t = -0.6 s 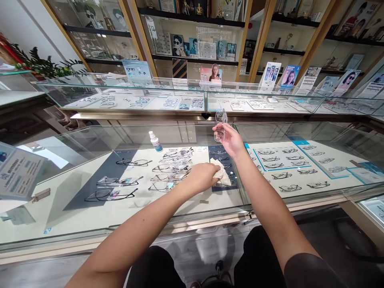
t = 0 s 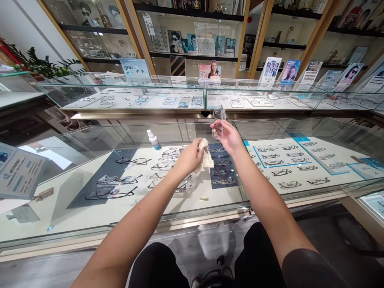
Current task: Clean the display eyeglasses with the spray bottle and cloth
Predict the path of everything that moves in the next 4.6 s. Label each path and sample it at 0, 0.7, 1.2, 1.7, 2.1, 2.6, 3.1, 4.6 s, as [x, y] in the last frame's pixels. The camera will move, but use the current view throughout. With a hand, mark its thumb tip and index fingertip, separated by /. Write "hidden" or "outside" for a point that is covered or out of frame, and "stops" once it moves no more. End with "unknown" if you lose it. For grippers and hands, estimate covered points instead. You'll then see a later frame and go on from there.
thin silver-framed eyeglasses: [218, 122] [218, 123] [216, 123] [215, 124] [210, 124] [205, 126] stops
cream cleaning cloth: [205, 154] [206, 162] [205, 151] [201, 149] [201, 146] [201, 151] [199, 152] [197, 148]
left hand: [203, 151]/[204, 143] [211, 150]/[207, 150] [207, 140]/[202, 141] [200, 135]/[195, 137] [201, 135]/[196, 137] [206, 139]/[202, 143] [207, 140]/[207, 135] [207, 141]/[205, 137]
right hand: [219, 119]/[216, 124] [219, 120]/[216, 124] [213, 123]/[211, 127] [213, 123]/[211, 127] [208, 126]/[205, 130] [204, 131]/[203, 135] [203, 132]/[202, 137] [202, 133]/[200, 134]

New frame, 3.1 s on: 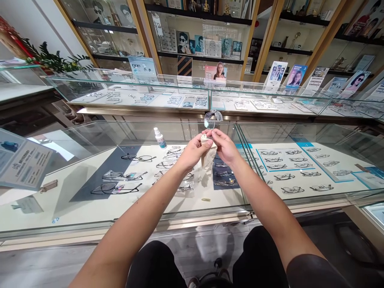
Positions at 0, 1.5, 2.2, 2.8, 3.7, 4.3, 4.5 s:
cream cleaning cloth: [207, 152] [205, 148] [206, 147] [206, 148] [206, 149] [198, 137] [198, 137]
left hand: [215, 140]/[214, 135] [214, 141]/[212, 137] [209, 136]/[209, 138] [211, 138]/[209, 140] [211, 138]/[210, 142] [187, 123]/[198, 128] [192, 124]/[202, 130]
right hand: [211, 132]/[209, 137] [210, 133]/[207, 134] [211, 133]/[212, 134] [208, 136]/[212, 134] [209, 134]/[208, 135] [216, 128]/[216, 133] [210, 134]/[210, 139]

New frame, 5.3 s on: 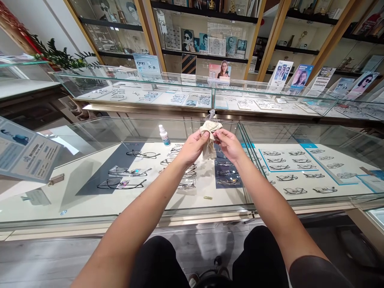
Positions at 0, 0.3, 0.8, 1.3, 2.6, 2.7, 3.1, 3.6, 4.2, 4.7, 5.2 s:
thin silver-framed eyeglasses: [212, 127] [208, 130] [206, 138] [205, 139] [208, 141] [210, 142] [207, 141] [210, 141] [220, 125] [217, 125] [224, 126]
cream cleaning cloth: [209, 135] [207, 134] [205, 141] [202, 138] [202, 139] [204, 135] [203, 140] [205, 132] [203, 133] [204, 133] [216, 144]
left hand: [210, 132]/[215, 131] [210, 132]/[213, 130] [203, 126]/[204, 136] [207, 131]/[204, 129] [204, 131]/[205, 133] [207, 136]/[207, 130] [208, 130]/[203, 133] [209, 135]/[207, 130] [193, 120]/[199, 121] [197, 123]/[206, 124] [217, 138]/[223, 143]
right hand: [216, 131]/[215, 136] [210, 137]/[210, 140] [202, 147]/[204, 146] [205, 143]/[203, 145] [208, 139]/[208, 144] [210, 138]/[209, 142] [203, 142]/[203, 147] [209, 137]/[208, 141] [223, 126]/[220, 130] [209, 139]/[208, 143] [221, 129]/[220, 135]

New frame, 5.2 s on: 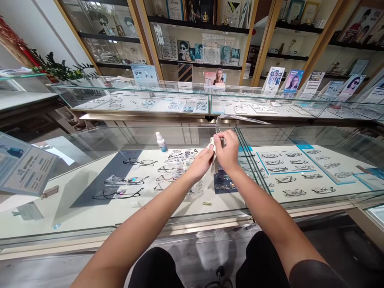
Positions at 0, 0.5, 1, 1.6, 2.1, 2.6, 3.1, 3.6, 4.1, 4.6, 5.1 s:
thin silver-framed eyeglasses: [220, 131] [232, 123] [204, 135] [202, 135] [201, 125] [201, 129] stops
cream cleaning cloth: [213, 149] [230, 184] [225, 183] stops
left hand: [214, 143]/[220, 147] [225, 173]/[228, 172] [212, 144]/[195, 125] [209, 141]/[196, 128] [196, 131]/[182, 123] [199, 134]/[182, 123] [199, 135]/[179, 124] [199, 135]/[180, 124] [199, 134]/[185, 126] [199, 135]/[185, 125] [199, 135]/[181, 126]
right hand: [217, 135]/[217, 141] [232, 126]/[228, 128] [218, 135]/[215, 137] [214, 136]/[213, 132] [214, 135]/[220, 116] [213, 135]/[218, 123] [213, 136]/[217, 125] [212, 136]/[217, 127] [215, 135]/[221, 124] stops

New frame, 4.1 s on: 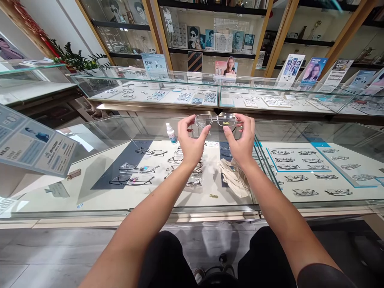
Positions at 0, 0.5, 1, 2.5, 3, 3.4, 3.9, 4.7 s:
right hand: [226, 128]/[233, 116] [225, 128]/[232, 115] [226, 128]/[232, 115] [227, 128]/[233, 115] [235, 123]/[237, 112] [239, 119]/[234, 115] stops

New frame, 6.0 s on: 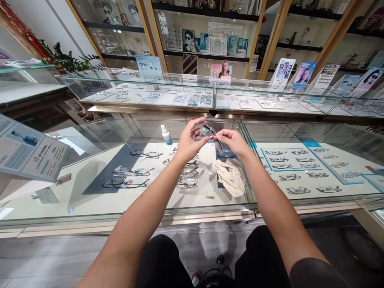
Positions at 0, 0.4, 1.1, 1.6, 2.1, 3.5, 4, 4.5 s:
thin silver-framed eyeglasses: [209, 133] [209, 128] [193, 139] [133, 164] [135, 169] [134, 166] stops
black-framed eyeglasses: [146, 154] [146, 154] [146, 154] [146, 154] [146, 154] [177, 123] [212, 133] [210, 135]
left hand: [212, 138]/[206, 119] [214, 135]/[213, 135] [195, 141]/[193, 143] [128, 162]/[133, 163] [134, 165]/[139, 164] [179, 123]/[176, 126] [214, 133]/[209, 135] [212, 136]/[207, 138]
right hand: [215, 135]/[214, 138] [216, 131]/[215, 134] [227, 133]/[230, 132] [223, 138]/[224, 134] [221, 140]/[223, 137] [216, 138]/[222, 135] [220, 131]/[227, 131] [215, 137]/[222, 134]

